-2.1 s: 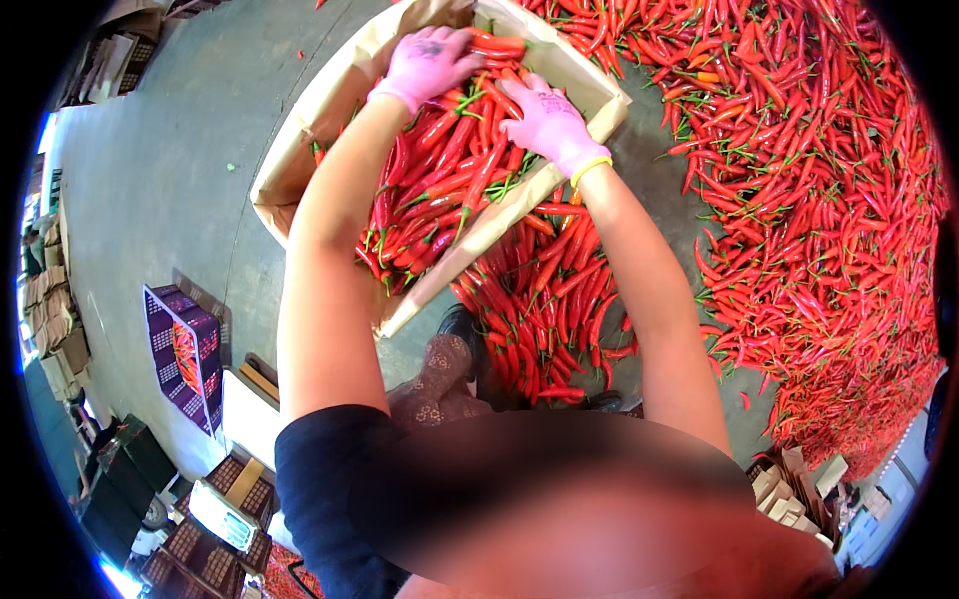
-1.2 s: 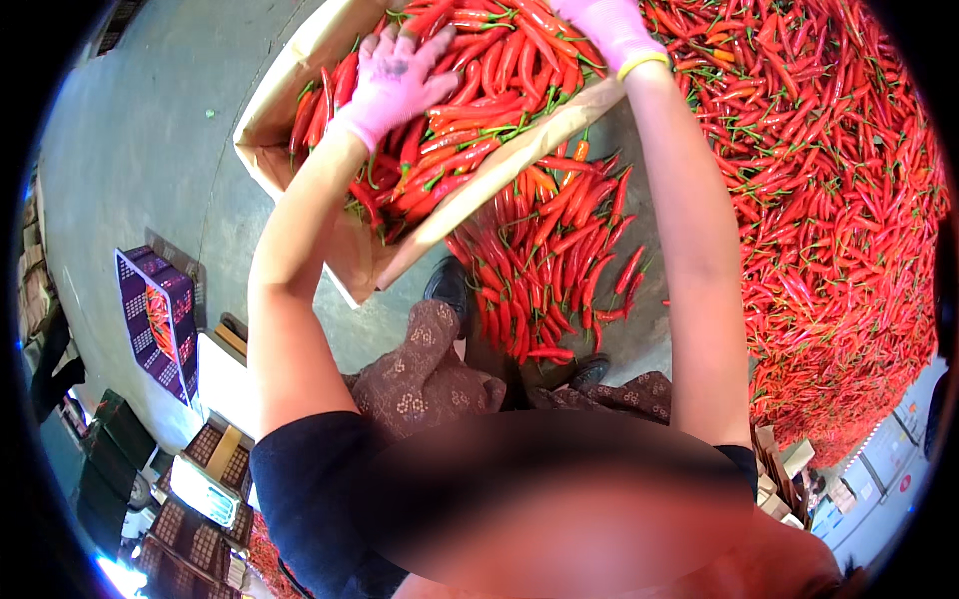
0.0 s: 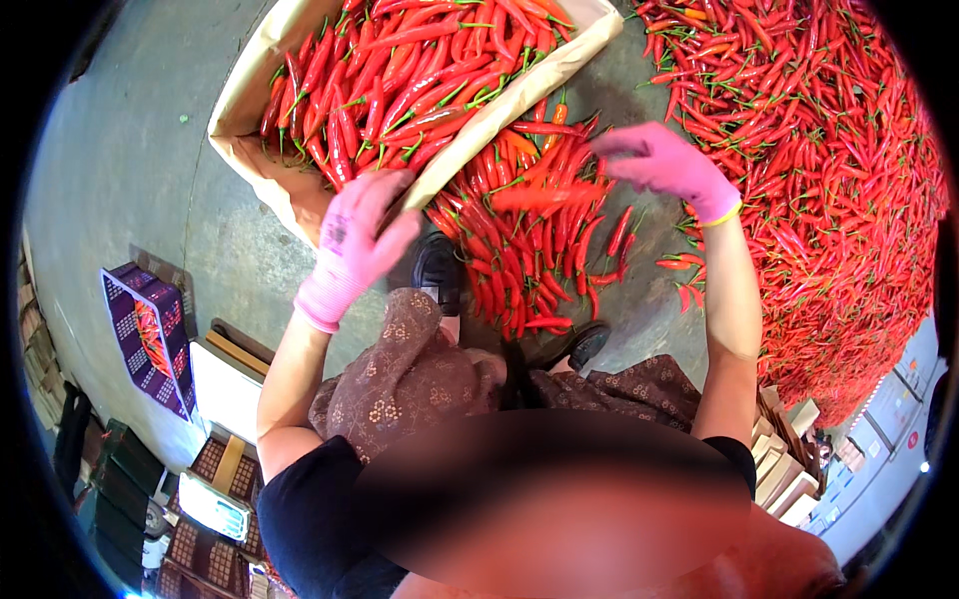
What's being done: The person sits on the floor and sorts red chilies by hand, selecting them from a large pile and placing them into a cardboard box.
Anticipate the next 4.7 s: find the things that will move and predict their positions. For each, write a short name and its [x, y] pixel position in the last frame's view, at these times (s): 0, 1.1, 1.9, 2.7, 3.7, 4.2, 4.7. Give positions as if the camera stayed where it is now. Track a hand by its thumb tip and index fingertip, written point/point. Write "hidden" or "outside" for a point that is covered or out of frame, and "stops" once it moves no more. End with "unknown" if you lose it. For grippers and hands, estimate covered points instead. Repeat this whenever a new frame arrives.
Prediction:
left hand: [412, 212]/[402, 174] [398, 172]/[408, 141] [552, 234]/[578, 225] [417, 45]/[399, 27] [421, 25]/outside [586, 256]/[589, 243] [341, 111]/[318, 51]
right hand: [609, 152]/[591, 136] [619, 285]/[614, 255] [584, 280]/[597, 225] [602, 386]/[606, 377] [632, 249]/[624, 222] [593, 265]/[589, 239] [622, 351]/[624, 343]

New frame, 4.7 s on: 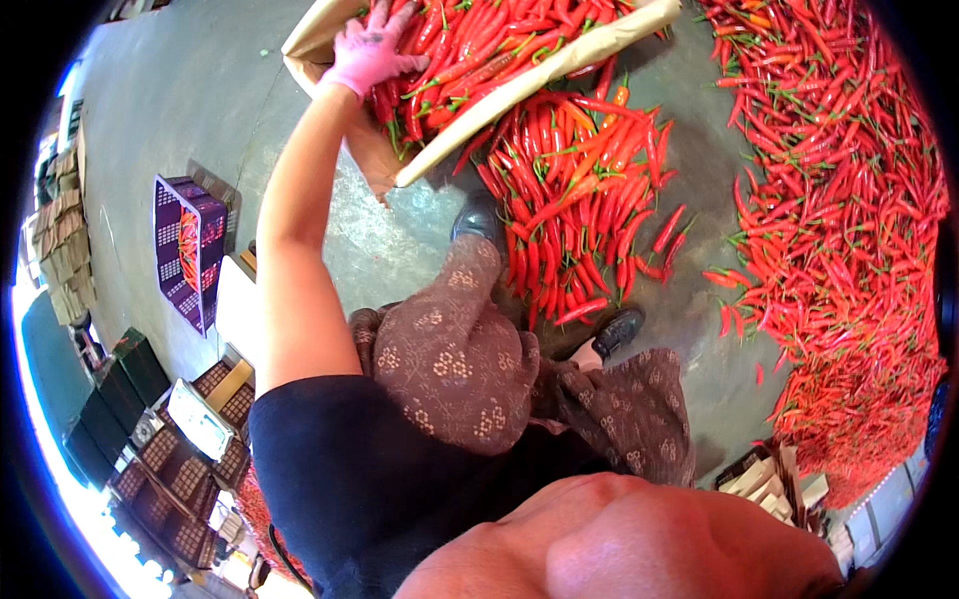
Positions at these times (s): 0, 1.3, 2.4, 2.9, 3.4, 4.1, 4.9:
handful of red chilies: hidden [676, 284] [707, 295] [711, 238] [696, 326] [674, 275] [657, 232]
left hand: [415, 58]/[402, 2] [644, 235]/[647, 234] [700, 264]/[704, 247] [698, 226]/[711, 214] [731, 181]/[724, 157] [646, 218]/[654, 199] [634, 231]/[633, 227]
right hand: [652, 370]/[656, 363] [684, 293]/[695, 282] [708, 308]/[721, 295] [713, 249]/[729, 238] [689, 319]/[694, 314] [665, 287]/[686, 280] [657, 250]/[667, 226]

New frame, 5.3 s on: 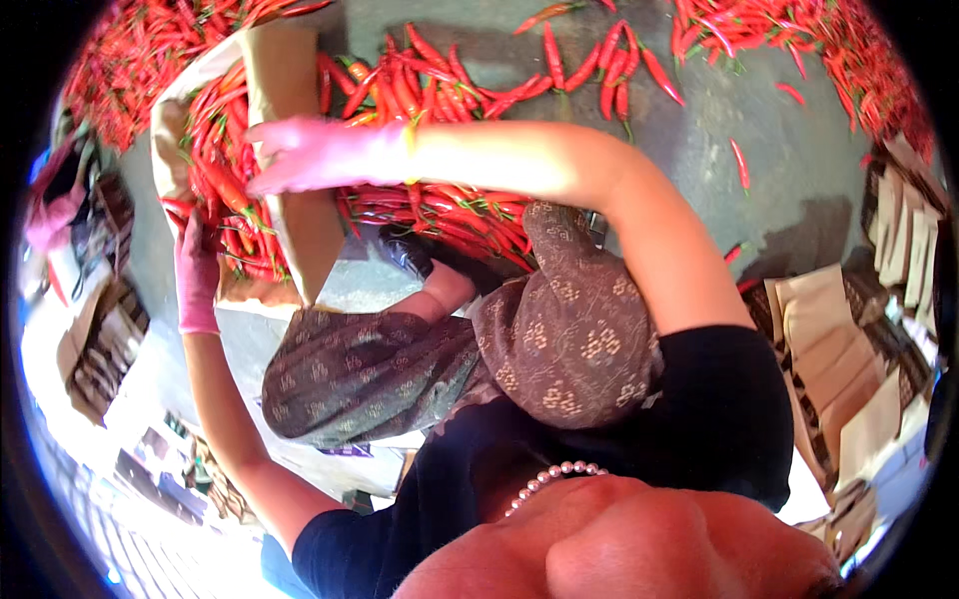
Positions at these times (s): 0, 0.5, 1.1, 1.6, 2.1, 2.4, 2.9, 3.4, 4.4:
handful of red chilies: hidden hidden outside outside [575, 45] [575, 45] hidden hidden hidden
handful of red chilies: hidden hidden hidden hidden [666, 20] [622, 16] outside [653, 61] outside
red chili: hidden hidden hidden hidden [462, 91] [461, 50] [457, 36] outside outside
left hand: [197, 204]/[210, 189] [298, 75]/[285, 46] outside outside [463, 74]/[472, 72] [476, 62]/[456, 51] [468, 48]/[459, 47] outside outside
right hand: [269, 170]/[268, 137] [569, 7]/outside outside outside [652, 34]/[646, 28] [620, 38]/[627, 29] outside [641, 76]/[639, 56] outside

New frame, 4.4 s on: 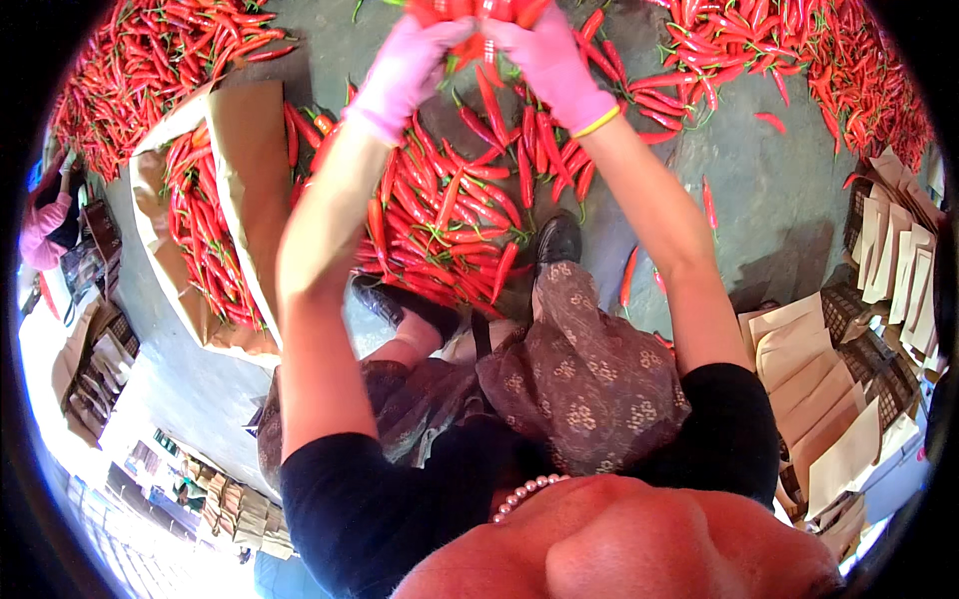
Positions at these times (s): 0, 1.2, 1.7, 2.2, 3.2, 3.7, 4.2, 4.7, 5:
orange-red chili: hidden [587, 110] [478, 117] hidden hidden hidden hidden hidden hidden
handful of red chilies: hidden hidden hidden [587, 74] [557, 76] [503, 92] [489, 129] [200, 266] [204, 253]
left hand: [460, 19]/[473, 14] [464, 182]/[454, 155] [406, 172]/[398, 151] [492, 172]/[487, 141] [488, 99]/[475, 93] [505, 128]/[496, 129] [478, 147]/[472, 146] [202, 285]/[190, 276] [222, 267]/[195, 260]
right hand: [479, 20]/outside [570, 131]/[574, 105] [479, 137]/[479, 119] [583, 40]/[611, 28] [563, 39]/[565, 8] [517, 101]/[501, 69] [498, 172]/[496, 123] [320, 203]/[308, 162] [519, 112]/[514, 85]

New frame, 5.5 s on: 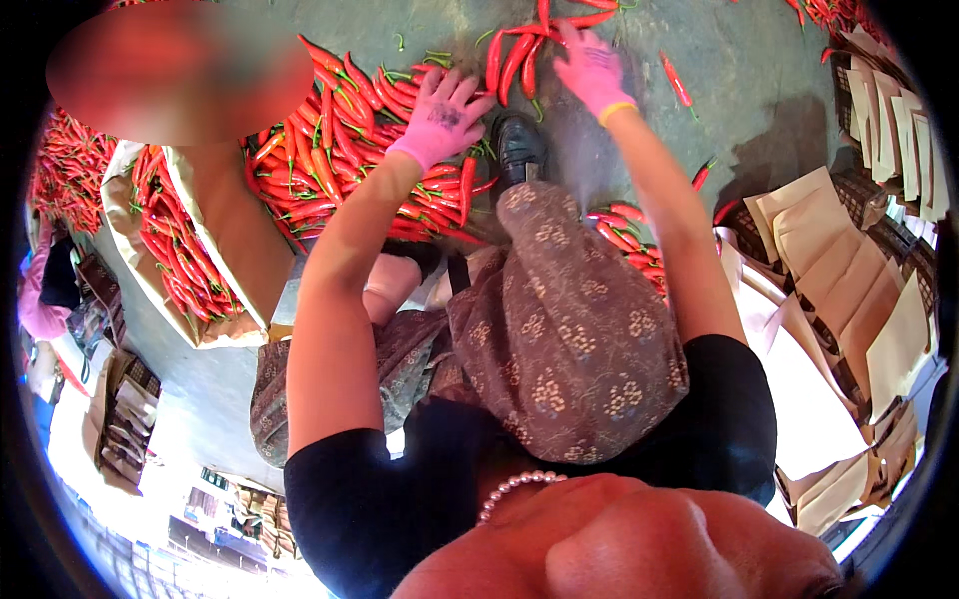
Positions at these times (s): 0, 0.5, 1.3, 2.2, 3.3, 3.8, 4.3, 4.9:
small bunch of red chilies: hidden hidden [541, 24] [554, 79] [545, 79] [544, 68] [319, 114] [151, 265]
red chili: hidden hidden hidden hidden [267, 143] [302, 312] [348, 272] [166, 287]
left hand: [477, 124]/[488, 95] [322, 228]/[320, 195] [333, 148]/[329, 106] [401, 69]/[371, 48] [294, 165]/[279, 151] [318, 310]/[319, 299] [372, 289]/[355, 280] [183, 285]/[161, 294]
right hand: [560, 58]/[567, 28] outside [550, 37]/[541, 10] [538, 83]/[535, 63] [533, 85]/[527, 72] [534, 79]/[530, 65] [343, 116]/[321, 110] [124, 242]/[119, 224]

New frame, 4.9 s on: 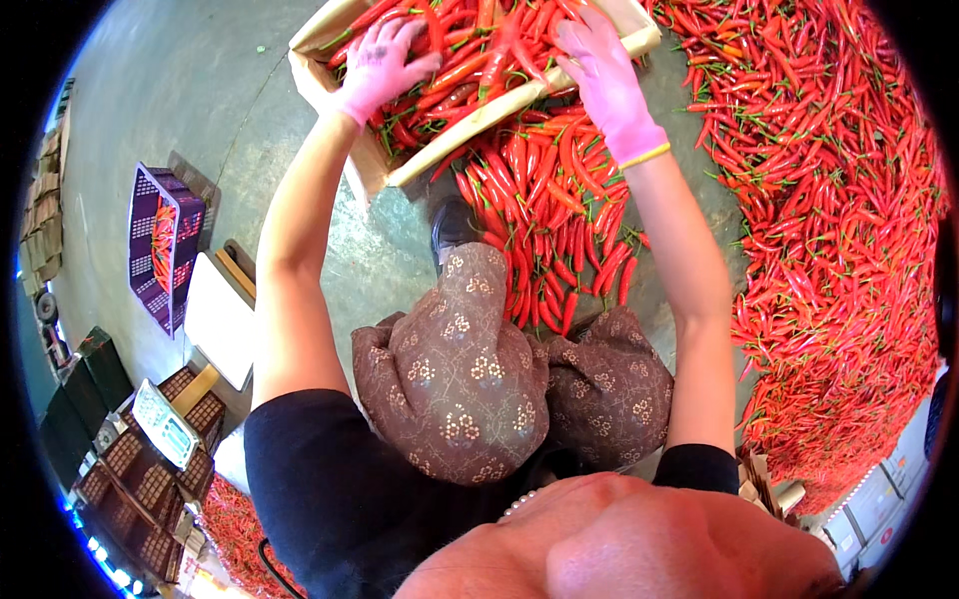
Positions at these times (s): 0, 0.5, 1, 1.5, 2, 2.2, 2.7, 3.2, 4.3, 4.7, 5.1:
long red chili: hidden hidden hidden hidden hidden hidden outside [662, 162] [654, 236] stops
left hand: [435, 56]/[418, 20] [429, 101]/[419, 63] [430, 38]/[413, 28] [415, 11]/[402, 12] [411, 18]/[419, 15] [502, 47]/[510, 25] [484, 11]/[491, 14] [622, 195]/[628, 196] [561, 247]/[560, 249] [633, 205]/[626, 194] [847, 239]/[841, 208]
right hand: [578, 36]/[572, 14] [618, 246]/[615, 229] [598, 278]/[596, 265] [628, 279]/[626, 266] [647, 290]/[645, 277] [654, 297]/[654, 283] [658, 301]/[659, 285] [669, 286]/[671, 266] [481, 485]/[487, 478] [506, 460]/[511, 457] [791, 325]/[794, 314]

